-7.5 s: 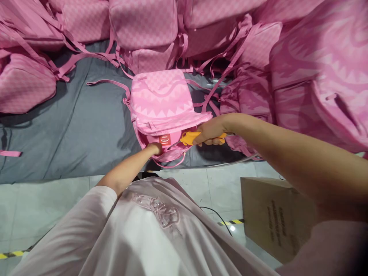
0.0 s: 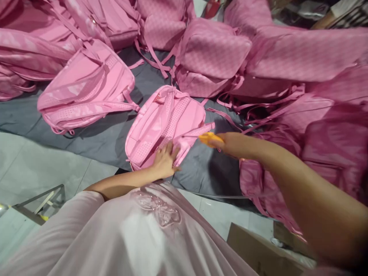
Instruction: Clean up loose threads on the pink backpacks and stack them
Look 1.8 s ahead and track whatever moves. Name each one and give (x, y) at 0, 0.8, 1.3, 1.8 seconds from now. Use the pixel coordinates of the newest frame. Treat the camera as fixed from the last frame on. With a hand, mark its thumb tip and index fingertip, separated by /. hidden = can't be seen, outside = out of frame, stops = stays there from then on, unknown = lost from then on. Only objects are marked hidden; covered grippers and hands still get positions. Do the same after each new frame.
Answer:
yellow air blow gun: hidden (218, 172) (171, 179) (175, 177)
pink shark-print backpack: (166, 129) (171, 132) (173, 131) (174, 130)
left hand: (178, 165)/(178, 145) (175, 157)/(172, 143) (143, 135)/(147, 140) (145, 130)/(154, 137)

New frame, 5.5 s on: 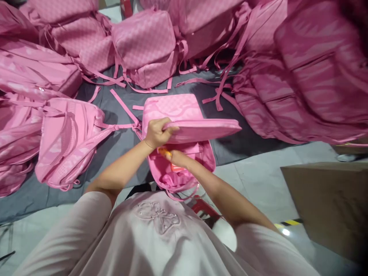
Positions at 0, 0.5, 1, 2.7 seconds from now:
yellow air blow gun: hidden hidden (196, 171) (227, 164)
pink shark-print backpack: (178, 142) (171, 140) (165, 138) (171, 135)
left hand: (187, 131)/(172, 136) (158, 123)/(153, 136) (158, 122)/(153, 135) (161, 126)/(159, 128)

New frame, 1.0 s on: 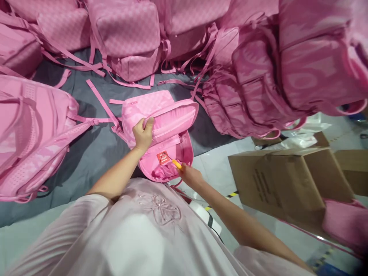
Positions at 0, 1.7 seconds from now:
yellow air blow gun: (177, 164) (203, 155)
left hand: (153, 118)/(145, 131) (156, 123)/(150, 124)
right hand: (177, 170)/(180, 169) (198, 154)/(208, 158)

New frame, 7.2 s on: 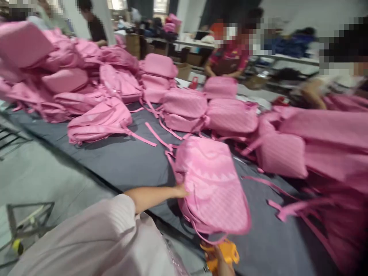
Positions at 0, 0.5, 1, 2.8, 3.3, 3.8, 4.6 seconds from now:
yellow air blow gun: (221, 253) (181, 208) (150, 173) (154, 145) (152, 160) (149, 176) (141, 182)
pink shark-print backpack: (99, 121) (99, 121) (108, 126) (124, 136) (131, 141) (125, 138) (126, 140)

